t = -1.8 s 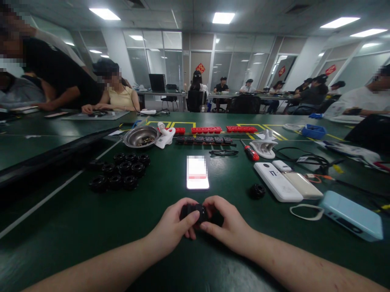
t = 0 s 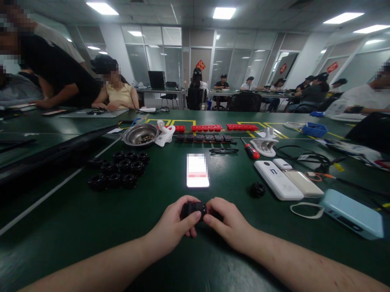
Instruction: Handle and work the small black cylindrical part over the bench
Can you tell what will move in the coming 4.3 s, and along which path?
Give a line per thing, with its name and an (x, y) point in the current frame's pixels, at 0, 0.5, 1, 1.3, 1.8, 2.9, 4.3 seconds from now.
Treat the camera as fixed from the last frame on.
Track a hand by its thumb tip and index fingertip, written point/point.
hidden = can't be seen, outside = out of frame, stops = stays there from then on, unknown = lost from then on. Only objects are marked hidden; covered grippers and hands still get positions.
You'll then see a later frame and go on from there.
right hand: (204, 217)/(209, 220) (203, 219)/(207, 216) (204, 215)/(208, 216) (204, 219)/(205, 213) (204, 219)/(204, 209) (204, 216)/(207, 216) (202, 220)/(206, 219)

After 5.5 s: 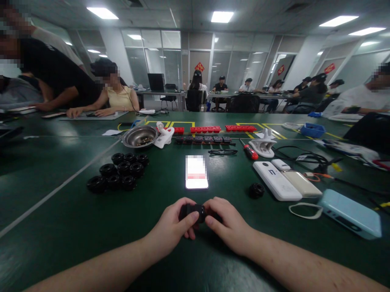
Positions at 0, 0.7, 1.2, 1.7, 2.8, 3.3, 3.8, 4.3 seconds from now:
right hand: (201, 218)/(205, 219) (200, 220)/(206, 221) (201, 217)/(205, 219) (201, 218)/(203, 218) (201, 223)/(201, 209) (200, 221)/(202, 210) (200, 219)/(203, 215) (201, 217)/(205, 215)

